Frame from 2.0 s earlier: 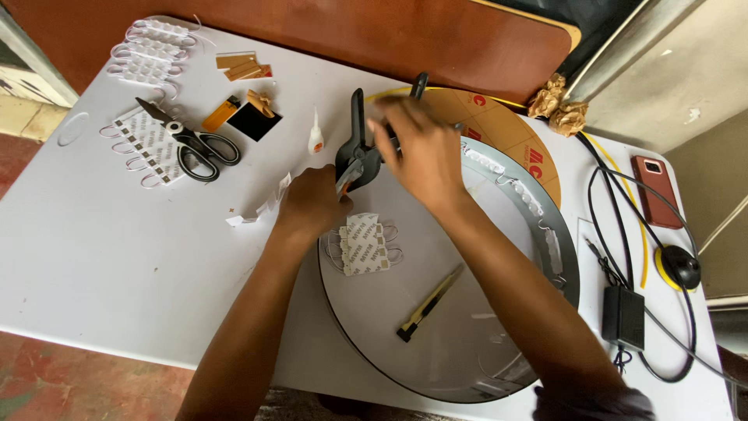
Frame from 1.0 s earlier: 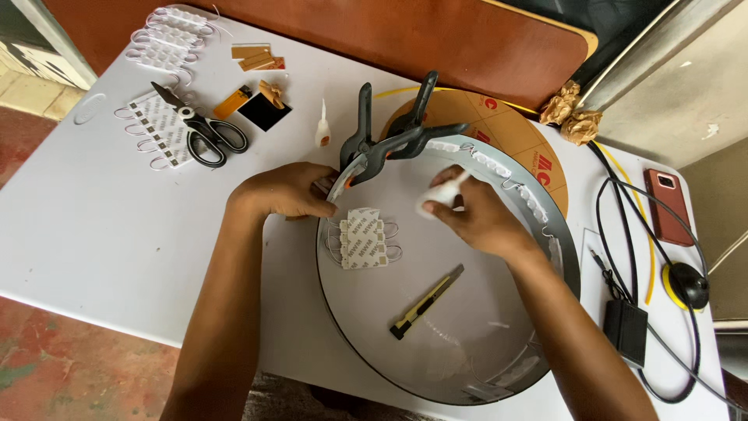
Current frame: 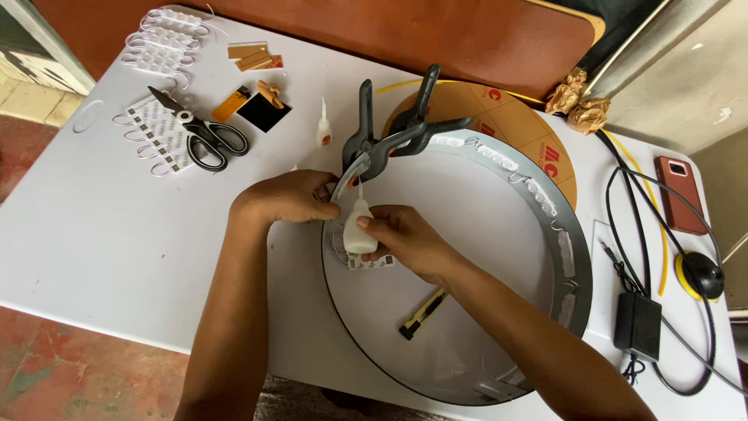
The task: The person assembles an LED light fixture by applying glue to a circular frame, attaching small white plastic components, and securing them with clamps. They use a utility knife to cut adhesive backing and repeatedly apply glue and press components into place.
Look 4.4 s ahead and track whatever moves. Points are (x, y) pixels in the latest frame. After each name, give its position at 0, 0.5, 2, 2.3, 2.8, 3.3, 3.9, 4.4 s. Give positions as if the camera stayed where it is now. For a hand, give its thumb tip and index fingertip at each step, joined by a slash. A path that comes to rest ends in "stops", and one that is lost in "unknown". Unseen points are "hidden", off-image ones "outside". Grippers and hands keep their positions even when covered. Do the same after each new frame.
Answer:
round grey light fixture frame: (456, 267) (454, 266) (455, 266) (455, 266) (453, 264) (468, 254) (473, 254) (474, 252)
white glue bottle with long nozzle: (359, 228) (358, 222) (363, 253) (383, 251) (450, 208) (483, 193) (497, 189) (496, 192)
left hand: (348, 212)/(333, 192) (346, 211)/(331, 199) (352, 211)/(328, 183) (350, 211)/(329, 186) (340, 198)/(333, 196) (363, 169)/(354, 182) (383, 181)/(372, 148) (372, 197)/(388, 182)
right hand: (356, 217)/(352, 225) (356, 211)/(353, 223) (359, 244)/(355, 249) (378, 247)/(371, 248) (451, 219)/(447, 194) (484, 206)/(486, 187) (478, 200)/(513, 151) (408, 207)/(412, 164)

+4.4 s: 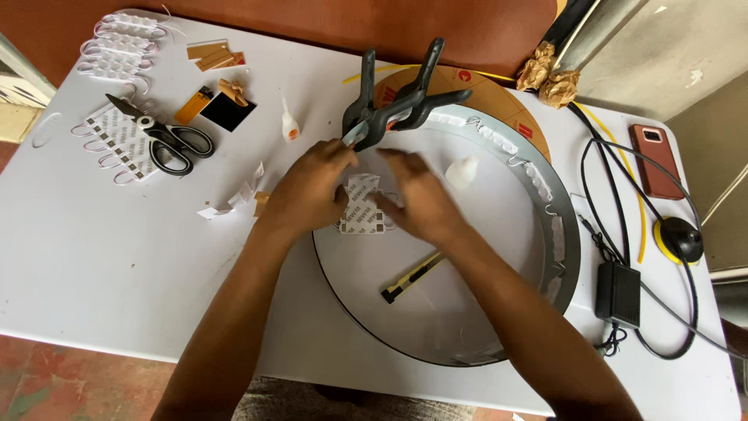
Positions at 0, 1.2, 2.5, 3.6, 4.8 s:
string of white LED modules: (362, 205) (369, 194) (396, 235) (396, 244) (409, 258)
left hand: (339, 188)/(353, 172) (349, 177)/(358, 175) (351, 191)/(356, 192) (342, 189)/(345, 191) (342, 165)/(344, 163)
right hand: (377, 195)/(377, 151) (380, 194)/(386, 190) (383, 188)/(372, 188) (385, 212)/(385, 179) (375, 196)/(367, 182)

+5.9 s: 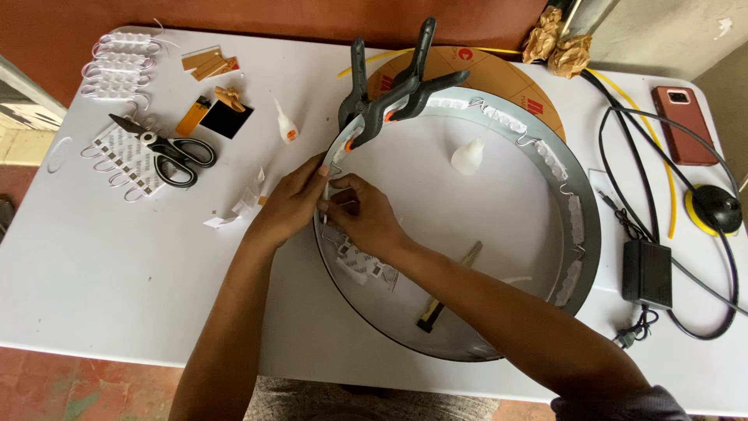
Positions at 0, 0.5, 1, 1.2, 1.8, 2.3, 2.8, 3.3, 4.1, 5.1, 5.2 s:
round grey light fixture frame: (456, 223) (456, 222) (455, 223) (453, 226) (455, 225) (452, 223) (450, 226) (449, 226) (438, 241) stops
black spring clamp: (414, 85) (414, 85) (414, 85) (414, 85) (414, 85) (414, 85) (405, 80) (437, 28) (318, 148) stops
string of white LED modules: (363, 257) (363, 258) (361, 255) (360, 258) (323, 254) stops
left hand: (323, 158)/(333, 148) (342, 202)/(338, 155) (331, 213)/(334, 161) (328, 209)/(333, 167) (316, 211)/(320, 200) (317, 211)/(319, 206) (319, 213)/(322, 196) (313, 208)/(324, 188) (306, 194)/(321, 166) (312, 191)/(311, 182) (315, 189)/(312, 181)
right hand: (318, 204)/(327, 192) (326, 204)/(328, 186) (330, 200)/(326, 184) (327, 199)/(326, 187) (369, 170)/(360, 167) (441, 12)/(448, 22) (440, 22)/(411, 14) outside (314, 115)/(288, 93) (309, 114)/(281, 77) (322, 111)/(297, 77)

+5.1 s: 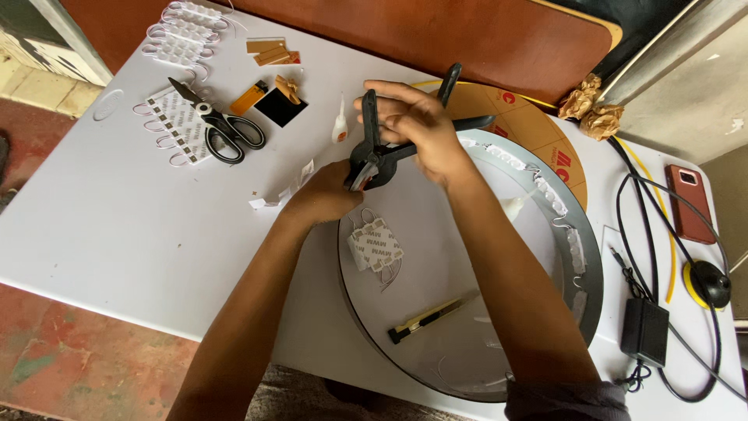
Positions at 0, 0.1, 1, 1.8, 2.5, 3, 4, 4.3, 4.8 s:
white glue bottle with long nozzle: (512, 208) (512, 208) (512, 208) (416, 218) (373, 241) (374, 238) (380, 237) (379, 245) (386, 258)
left hand: (359, 194)/(357, 185) (362, 193)/(358, 184) (360, 145)/(369, 148) (360, 146)/(368, 155) stops
right hand: (386, 123)/(368, 84) (394, 123)/(378, 87) (488, 246)/(520, 266) (406, 236)/(403, 214) (367, 236)/(361, 240) (372, 232)/(368, 234) (379, 227)/(371, 224) (378, 239)/(368, 234) (387, 253)/(372, 247)

